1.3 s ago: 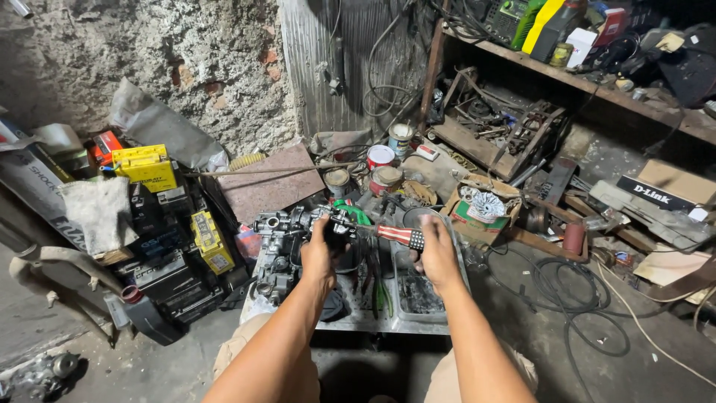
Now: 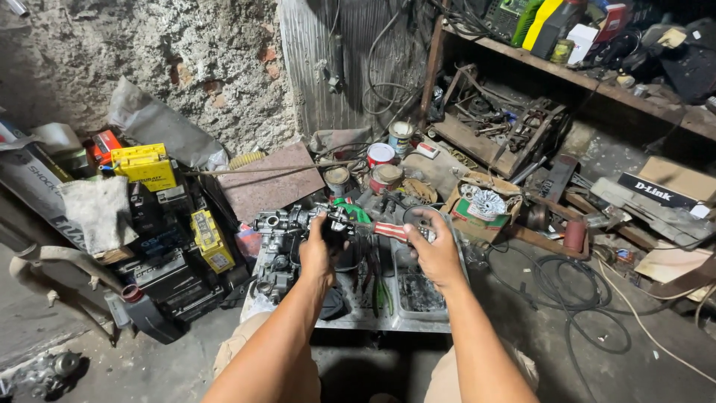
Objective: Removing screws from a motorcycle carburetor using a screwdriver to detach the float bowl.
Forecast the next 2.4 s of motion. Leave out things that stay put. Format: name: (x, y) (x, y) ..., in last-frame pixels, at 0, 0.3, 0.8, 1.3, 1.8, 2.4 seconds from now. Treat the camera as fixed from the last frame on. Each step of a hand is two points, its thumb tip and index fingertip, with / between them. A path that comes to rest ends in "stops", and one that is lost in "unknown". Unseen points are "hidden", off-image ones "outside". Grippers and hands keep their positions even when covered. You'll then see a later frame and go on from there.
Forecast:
right hand: (404, 226)/(411, 214) (421, 216)/(409, 223) (420, 218)/(408, 221) (415, 220)/(409, 221) (419, 218)/(407, 222) (408, 229)/(409, 216)

